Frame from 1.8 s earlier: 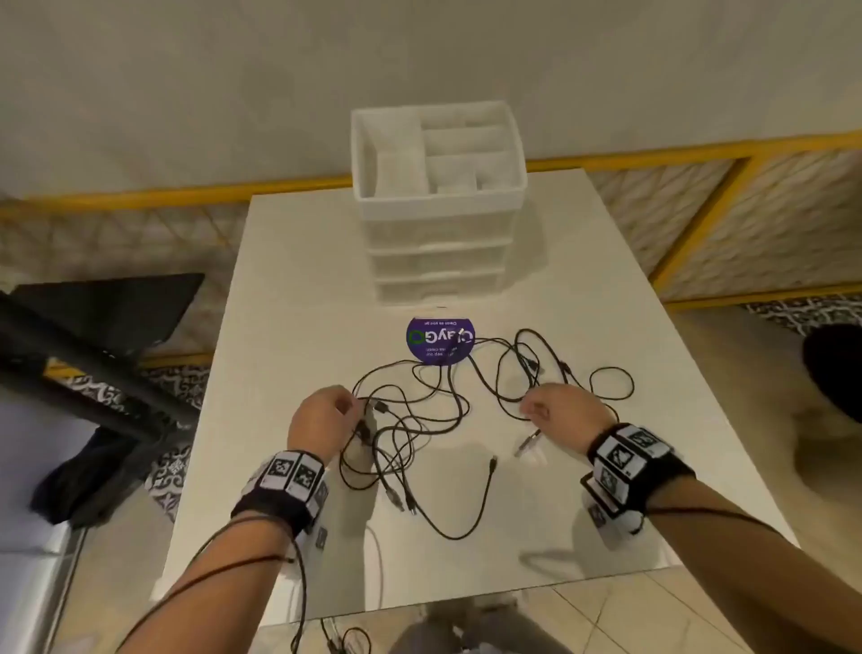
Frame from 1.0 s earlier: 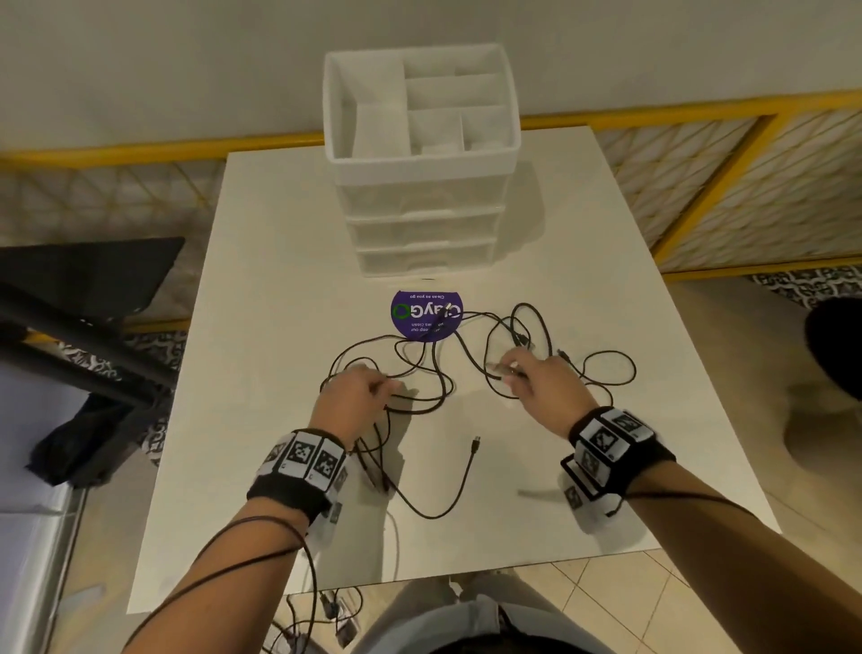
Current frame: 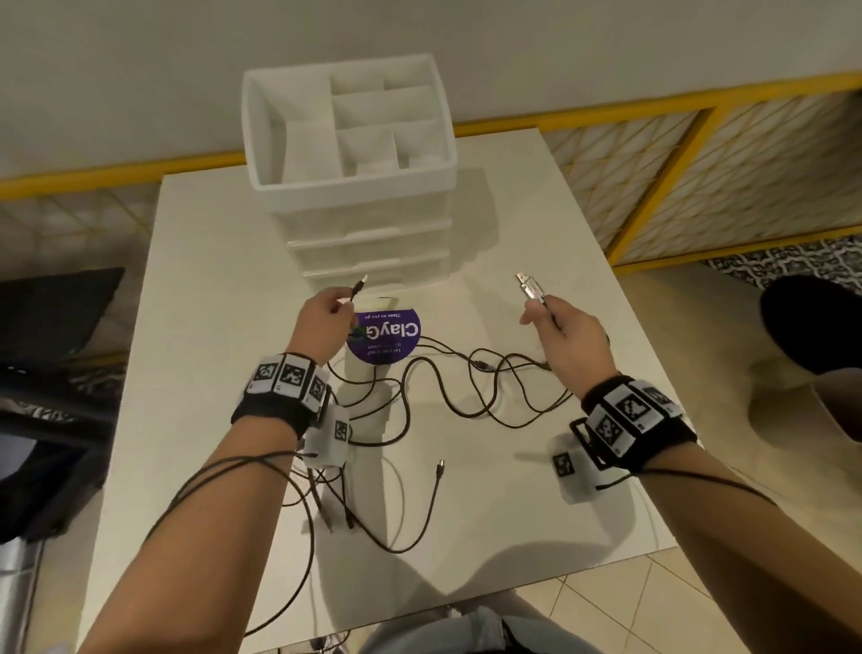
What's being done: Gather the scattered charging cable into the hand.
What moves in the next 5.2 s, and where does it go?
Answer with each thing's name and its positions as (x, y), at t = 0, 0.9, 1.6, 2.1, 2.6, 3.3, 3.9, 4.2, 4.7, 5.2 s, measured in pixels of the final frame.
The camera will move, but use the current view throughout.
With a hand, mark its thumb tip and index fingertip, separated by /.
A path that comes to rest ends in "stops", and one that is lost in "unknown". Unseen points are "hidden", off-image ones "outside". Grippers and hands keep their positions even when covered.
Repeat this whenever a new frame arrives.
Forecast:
bunch of black charging cables: (434, 378) (422, 391) (438, 392) (464, 389) (468, 385) (443, 400) (435, 399) (420, 404) (384, 420) (383, 416)
left hand: (348, 303)/(354, 296) (433, 274)/(416, 271) (388, 358)/(378, 374) (410, 347)/(407, 354) (408, 308)/(410, 303) (366, 191)/(366, 184) (469, 252)/(463, 244) (337, 273)/(340, 268) (282, 437)/(273, 430) (246, 420)/(242, 417)
right hand: (532, 301)/(524, 322) (449, 262)/(437, 277) (554, 272)/(550, 275) (571, 304)/(553, 313) (583, 306)/(563, 314) (566, 315)/(549, 331) (457, 268)/(449, 266) (482, 250)/(463, 257) (460, 296)/(446, 305) (462, 303)/(450, 313)

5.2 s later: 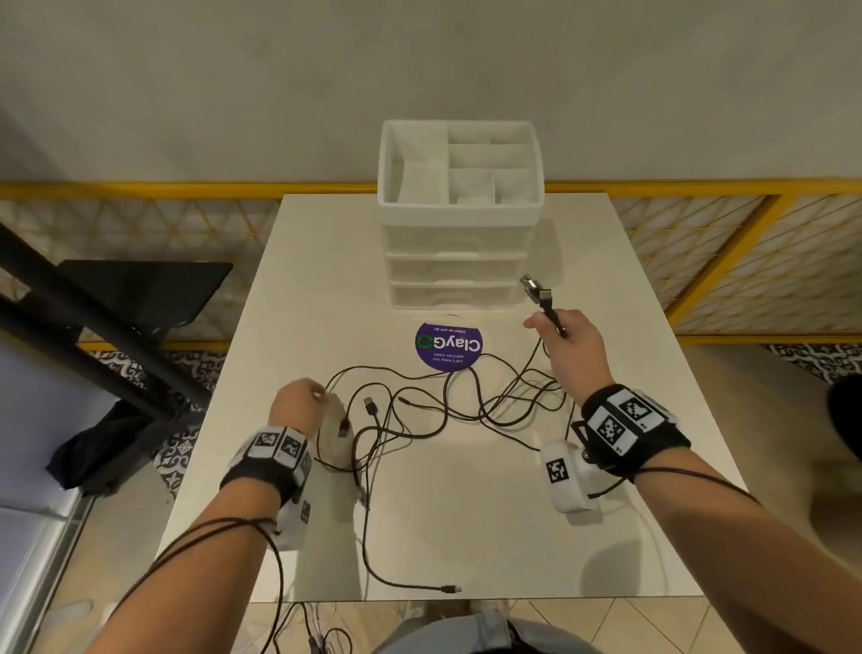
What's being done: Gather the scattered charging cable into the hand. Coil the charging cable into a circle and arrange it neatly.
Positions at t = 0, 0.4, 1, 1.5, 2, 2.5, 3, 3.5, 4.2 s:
bunch of black charging cables: (447, 407) (446, 403) (449, 407) (457, 404) (477, 388) (475, 389) (470, 366) (470, 360) (405, 330)
left hand: (326, 393)/(321, 392) (344, 376)/(343, 371) (326, 266)/(327, 268) (378, 173)/(397, 185) (466, 264)/(477, 279) (489, 297)/(494, 294) (407, 211)/(428, 234) (388, 190)/(410, 217) (299, 17)/(347, 59)
right hand: (536, 314)/(524, 322) (530, 321)/(518, 330) (536, 323)/(522, 337) (545, 315)/(527, 326) (500, 303)/(480, 293) (474, 331)/(463, 320) (540, 345)/(536, 330) (542, 404)/(498, 373) (590, 399)/(575, 383)

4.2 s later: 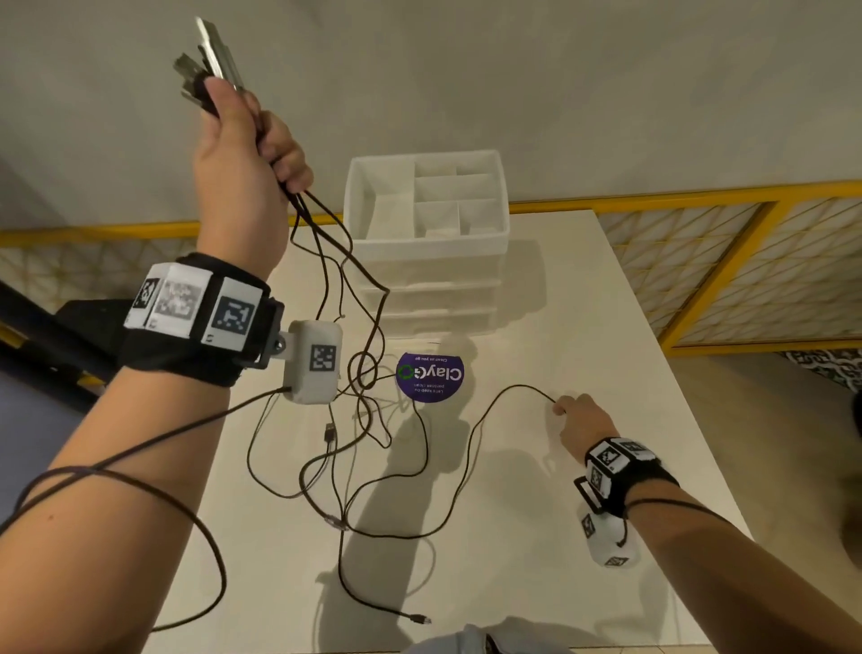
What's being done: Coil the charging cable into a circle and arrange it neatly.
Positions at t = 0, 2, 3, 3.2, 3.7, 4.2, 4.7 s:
bunch of black charging cables: (364, 371) hidden (427, 356) (434, 359) (434, 369) (428, 385) (426, 395)

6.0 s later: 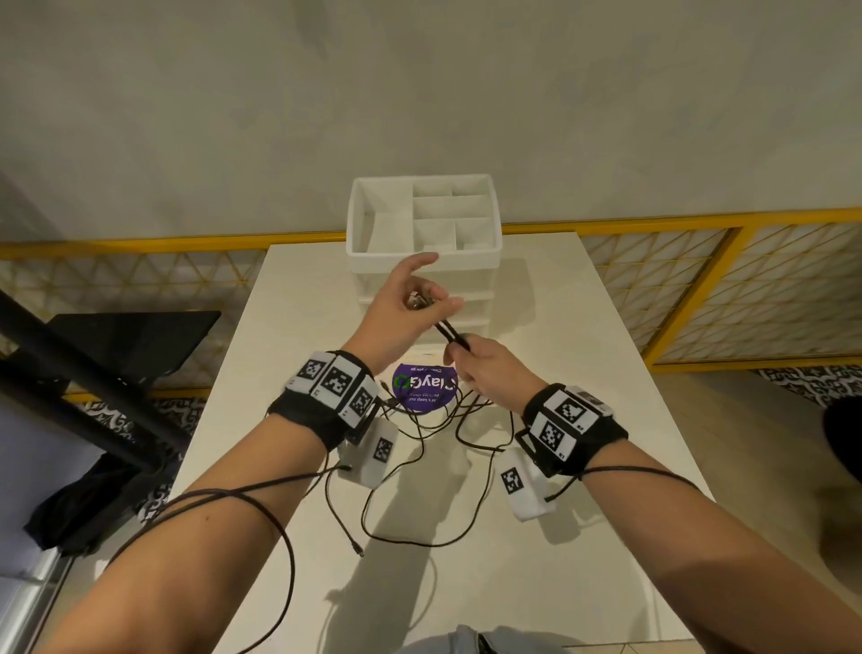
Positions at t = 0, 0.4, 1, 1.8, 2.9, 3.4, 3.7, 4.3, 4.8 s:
bunch of black charging cables: (455, 394) (460, 395) (463, 398) (472, 405) (487, 396) (480, 404) (478, 403) (474, 405) (467, 401)
left hand: (457, 297)/(439, 257) (453, 311)/(448, 326) (456, 335)/(453, 329) (439, 341)/(437, 366) (449, 315)/(451, 345) (466, 331)/(468, 358) (468, 332)/(465, 359) (444, 318)/(455, 343) (433, 302)/(461, 303)
right hand: (450, 345)/(445, 362) (458, 345)/(458, 362) (462, 349)/(454, 362) (486, 326)/(477, 340) (501, 311)/(488, 322) (480, 333)/(462, 330) (493, 336)/(464, 329) (471, 327)/(452, 312) (455, 323)/(453, 350)

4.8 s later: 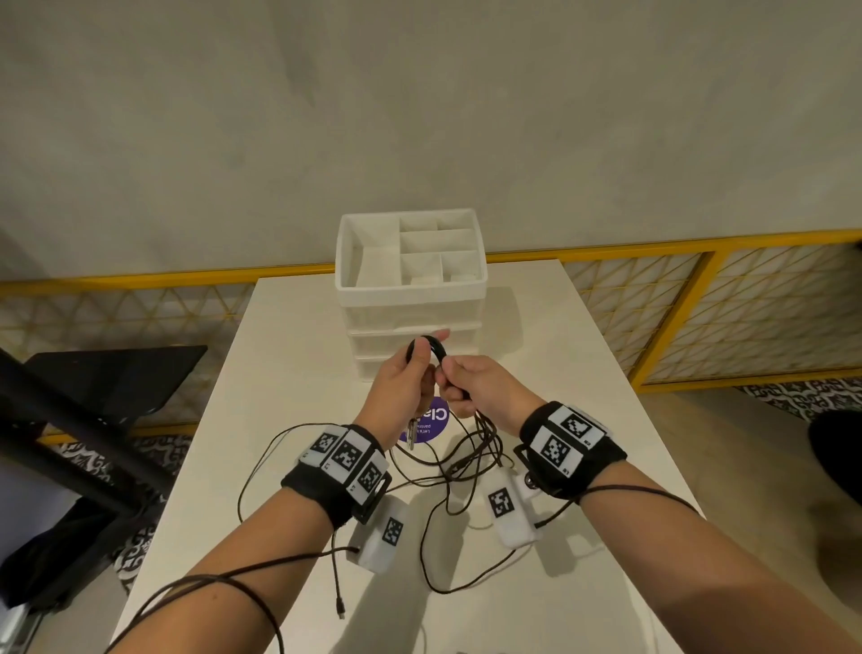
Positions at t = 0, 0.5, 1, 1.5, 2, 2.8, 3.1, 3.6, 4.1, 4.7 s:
bunch of black charging cables: (458, 434) (455, 431) (441, 378) (414, 363) (445, 386) (440, 367) (432, 356) (424, 353) (415, 336) (428, 355)
left hand: (422, 336)/(449, 336) (441, 333)/(466, 362) (375, 291)/(404, 321) (305, 269)/(345, 292) (459, 333)/(457, 352) (444, 324)/(451, 364) (444, 337)/(452, 353) (452, 343)/(421, 380) (399, 306)/(425, 344) (432, 312)/(457, 339)
right hand: (444, 356)/(443, 383) (439, 353)/(445, 395) (450, 362)/(434, 381) (446, 384)/(434, 406) (443, 369)/(453, 387) (462, 338)/(450, 352) (455, 324)/(445, 325) (464, 311)/(449, 307) (442, 335)/(422, 337) (435, 355)/(435, 383)

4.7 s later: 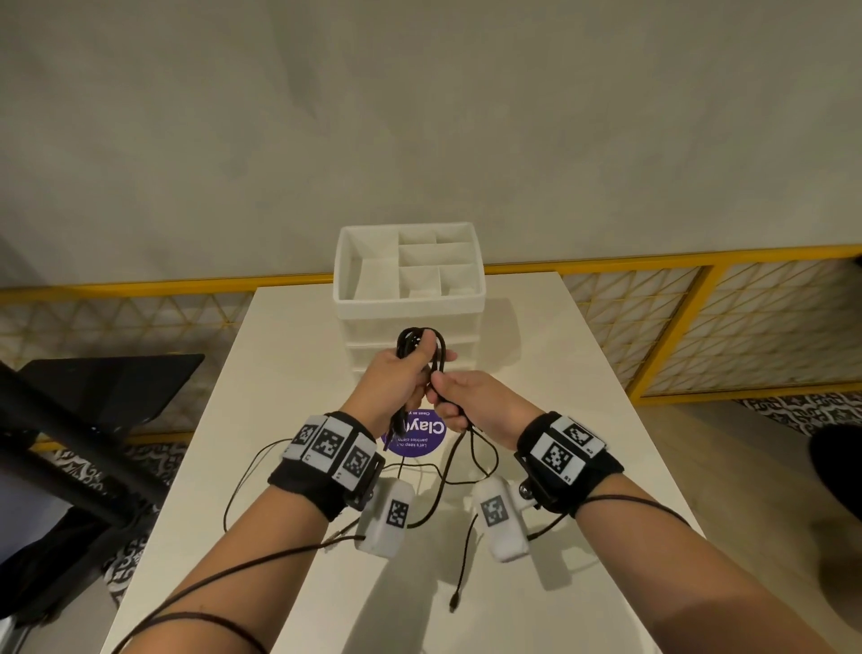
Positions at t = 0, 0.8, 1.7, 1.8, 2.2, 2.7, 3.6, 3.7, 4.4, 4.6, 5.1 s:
bunch of black charging cables: (424, 371) (394, 358) (406, 383) (407, 384) (402, 380) (399, 375) (399, 374) (395, 376) (394, 378) (397, 382) (405, 401)
left hand: (429, 328)/(454, 355) (349, 276)/(381, 302) (432, 349)/(427, 383) (429, 344)/(429, 379) (414, 339)/(429, 348) (420, 342)/(424, 364) (416, 345)/(403, 385) (414, 343)/(408, 385) (409, 345)/(416, 372) (408, 351)/(409, 389) (442, 378)/(451, 375)
right hand: (432, 371)/(431, 400) (442, 383)/(449, 412) (422, 372)/(424, 399) (421, 370)/(427, 392) (459, 363)/(443, 377) (457, 350)/(435, 354) (434, 362)/(420, 380) (439, 366)/(421, 371) (438, 351)/(421, 359) (436, 354)/(418, 358) (425, 380)/(409, 373)

